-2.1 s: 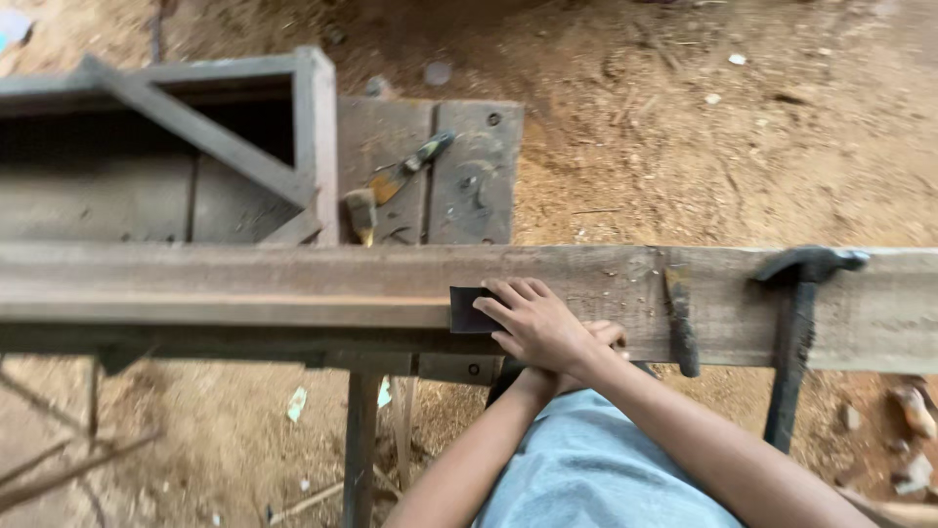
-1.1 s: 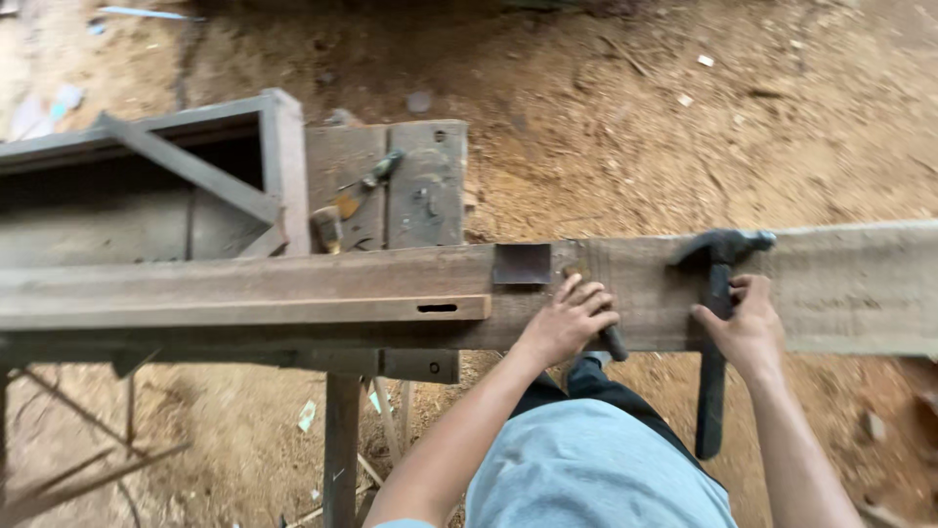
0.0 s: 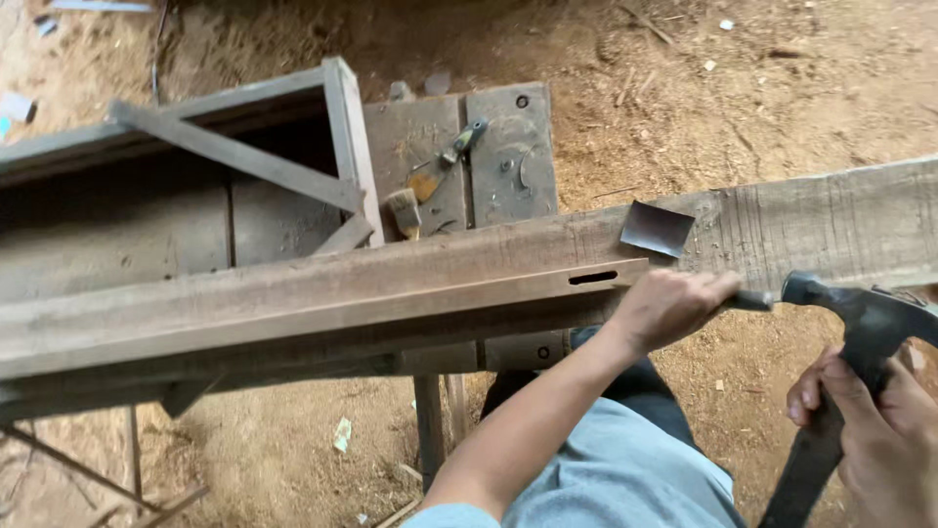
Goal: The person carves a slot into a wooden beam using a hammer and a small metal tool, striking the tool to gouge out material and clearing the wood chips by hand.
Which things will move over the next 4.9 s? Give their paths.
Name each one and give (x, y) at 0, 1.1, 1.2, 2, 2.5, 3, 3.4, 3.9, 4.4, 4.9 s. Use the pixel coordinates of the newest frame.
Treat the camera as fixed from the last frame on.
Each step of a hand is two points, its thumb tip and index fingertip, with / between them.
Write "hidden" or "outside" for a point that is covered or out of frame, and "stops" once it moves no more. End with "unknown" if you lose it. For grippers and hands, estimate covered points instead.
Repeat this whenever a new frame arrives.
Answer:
black claw hammer: (844, 389) (843, 426) (852, 429) (881, 459) (872, 445) (878, 453) (863, 447) (852, 456) (811, 451) (826, 453)
dark-handled chisel: (696, 295) (708, 297) (702, 293) (713, 294) (720, 298) (726, 302) (719, 307) (707, 310) (691, 311) (682, 312)
left hand: (732, 294)/(731, 276) (749, 294)/(738, 288) (745, 294)/(737, 287) (761, 299)/(753, 288) (771, 303)/(771, 287) (788, 305)/(764, 306) (781, 314)/(754, 308) (770, 315)/(749, 307) (754, 322)/(731, 315) (739, 316)/(717, 311)
right hand: (840, 365)/(825, 378) (841, 393)/(827, 408) (848, 401)/(835, 415) (879, 394)/(866, 431) (870, 406)/(869, 421) (905, 411)/(868, 436) (869, 398)/(853, 429) (855, 401)/(841, 434) (824, 413)/(813, 430) (827, 402)/(813, 434)

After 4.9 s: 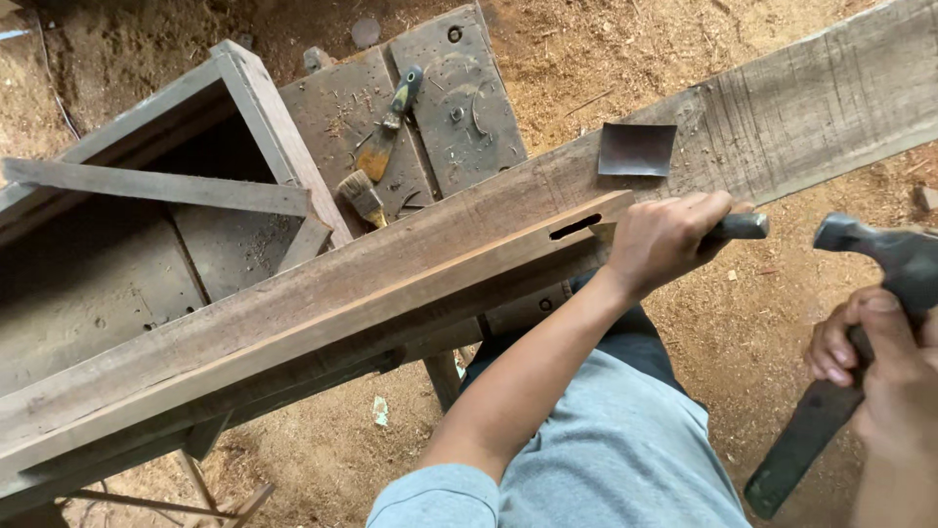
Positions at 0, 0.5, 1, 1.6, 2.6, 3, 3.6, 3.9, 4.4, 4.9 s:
black claw hammer: (859, 352) (821, 346) (803, 347) (800, 343) (840, 295) (897, 273) (862, 228) (865, 222) (869, 209) (843, 231)
dark-handled chisel: (680, 229) (664, 231) (646, 241) (628, 242) (638, 207) (665, 192) (668, 185) (666, 186) (659, 190) (642, 198)
left hand: (744, 221)/(718, 219) (727, 227)/(705, 219) (704, 231)/(679, 227) (689, 233)/(657, 230) (722, 213)/(690, 189) (738, 180)/(712, 167) (715, 160)/(690, 158) (708, 162)/(685, 161) (704, 168)/(681, 161) (689, 177)/(667, 174)
right hand: (853, 294)/(841, 330) (816, 303)/(809, 315) (790, 306)/(794, 321) (780, 300)/(779, 317) (810, 266)/(810, 285) (872, 245)/(866, 259) (836, 198)/(843, 226) (835, 189)/(854, 233) (841, 177)/(837, 194) (811, 198)/(806, 206)

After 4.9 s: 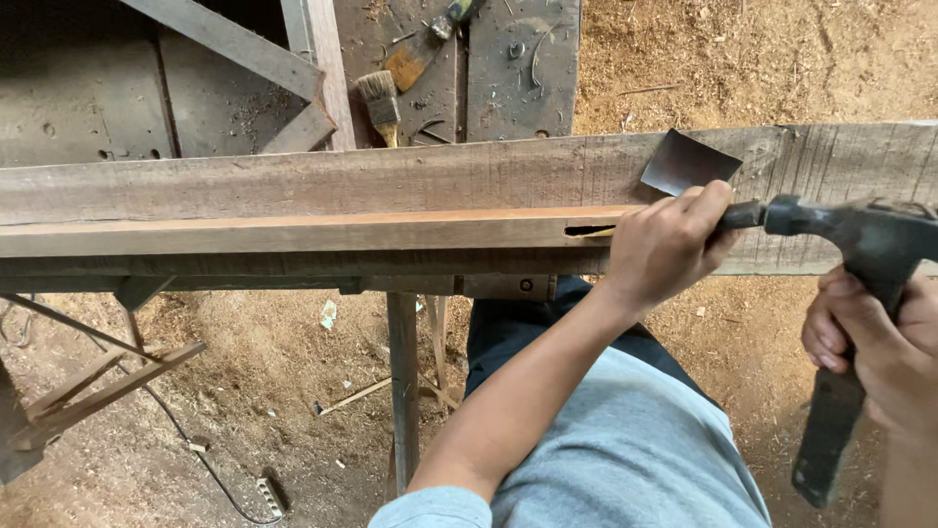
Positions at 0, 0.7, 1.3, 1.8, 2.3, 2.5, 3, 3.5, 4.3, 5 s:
black claw hammer: (857, 334) (882, 339) (848, 336) (863, 331) (839, 334) (817, 340) (830, 406) (812, 391) (836, 431) (857, 431)
dark-handled chisel: (680, 224) (694, 229) (673, 225) (666, 225) (652, 224) (652, 221) (693, 213) (689, 230) (709, 261) (712, 266)
left hand: (738, 222)/(718, 210) (760, 227)/(752, 205) (730, 219)/(715, 206) (714, 218)/(701, 208) (699, 214)/(690, 207) (692, 217)/(686, 205) (764, 248)/(759, 220) (758, 271)/(724, 253) (770, 292)/(742, 287) (768, 294)/(734, 292)
right hand: (844, 291)/(834, 296) (873, 297)/(863, 313) (837, 289)/(829, 300) (839, 280)/(832, 306) (811, 279)/(795, 295) (797, 285)/(794, 315) (840, 336)/(820, 350) (823, 331)/(795, 345) (840, 391)/(819, 430) (864, 383)/(836, 427)

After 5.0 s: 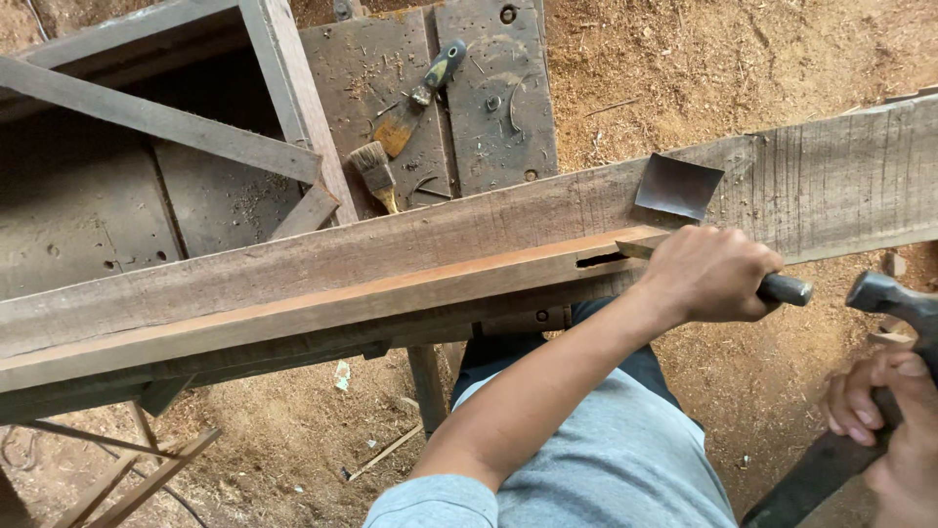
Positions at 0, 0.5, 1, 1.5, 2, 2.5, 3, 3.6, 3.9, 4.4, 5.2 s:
black claw hammer: (890, 403) (859, 409) (847, 405) (849, 402) (850, 401) (824, 395) (843, 388) (842, 392) (847, 388) (817, 386) (805, 380)
dark-handled chisel: (714, 270) (709, 276) (705, 275) (700, 274) (694, 272) (692, 270) (693, 271) (692, 269) (692, 270) (688, 269) (679, 267)
left hand: (773, 288)/(741, 291) (762, 290)/(736, 295) (766, 291)/(737, 291) (762, 297)/(733, 289) (760, 295)/(730, 283) (750, 286)/(726, 284) (743, 282)/(726, 280) (740, 284)/(723, 280) (743, 284)/(723, 279) (741, 280)/(719, 283) (736, 269)/(703, 277)
right hand: (883, 356)/(869, 402) (857, 367)/(845, 401) (849, 370)/(840, 388) (853, 366)/(839, 388) (851, 366)/(828, 374) (833, 367)/(813, 375) (845, 358)/(821, 376) (836, 363)/(814, 377) (849, 367)/(825, 377) (826, 362)/(803, 367) (807, 354)/(795, 364)

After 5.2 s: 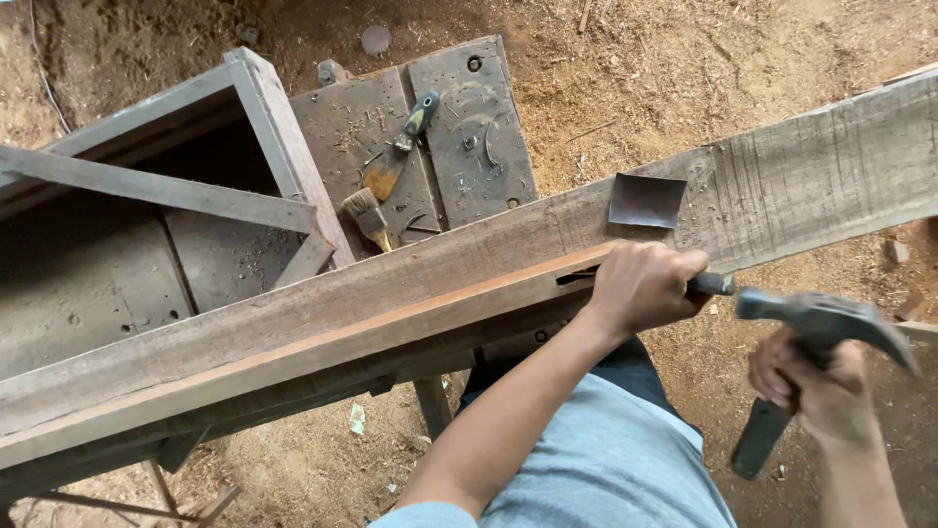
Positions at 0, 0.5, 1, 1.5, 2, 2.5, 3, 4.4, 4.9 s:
black claw hammer: (791, 374) (805, 379) (818, 380) (770, 372) (819, 370) (798, 361) (799, 353) (791, 357) (806, 342)
dark-handled chisel: (655, 277) (644, 278) (635, 276) (635, 274) (677, 262) (656, 262) (666, 253) (642, 262) (631, 249)
left hand: (707, 273)/(678, 284) (704, 262)/(691, 266) (681, 259)/(677, 261) (684, 264)/(676, 254) (739, 249)/(726, 241) (717, 251)/(709, 233) (719, 239)/(702, 230) (684, 245)/(677, 229) (677, 236)/(662, 222)
right hand: (789, 349)/(780, 360) (811, 357)/(793, 367) (801, 355)/(788, 368) (760, 338)/(751, 349) (814, 336)/(800, 351) (788, 323)/(785, 348) (792, 310)/(788, 331) (783, 298)/(777, 319) (771, 286)/(766, 296)

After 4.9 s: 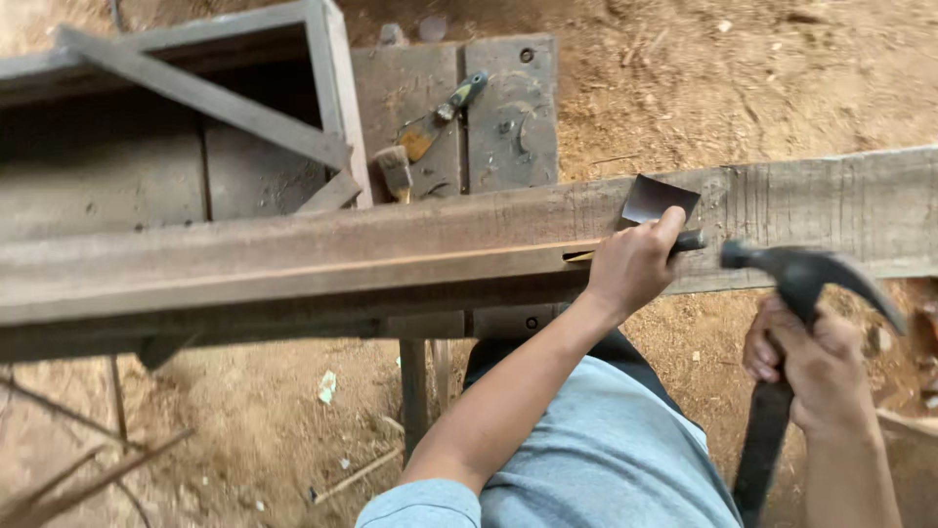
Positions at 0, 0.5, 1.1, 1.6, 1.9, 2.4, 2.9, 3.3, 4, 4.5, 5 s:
black claw hammer: (781, 359) (770, 327) (806, 352) (811, 395) (808, 388) (798, 392) (782, 392) (793, 384) (776, 355) (811, 339) (820, 338)
dark-handled chisel: (638, 249) (624, 249) (647, 266) (672, 277) (669, 280) (656, 276) (643, 275) (640, 273) (636, 254) (636, 250) (653, 249)
left hand: (682, 245)/(671, 228) (674, 231)/(652, 244) (699, 268)/(691, 269) (713, 294)/(698, 291) (707, 295)/(694, 292) (695, 294)/(689, 289) (687, 291)/(681, 287) (680, 286)/(673, 282) (682, 244)/(676, 239) (683, 237)/(668, 239) (706, 243)/(696, 230)
right hand: (759, 304)/(753, 312) (741, 278)/(742, 300) (787, 309)/(781, 325) (797, 348)/(791, 366) (796, 351)/(791, 364) (783, 352)/(775, 367) (775, 356)/(763, 363) (776, 344)/(763, 355) (777, 304)/(772, 324) (793, 289)/(790, 304) (810, 296)/(810, 319)

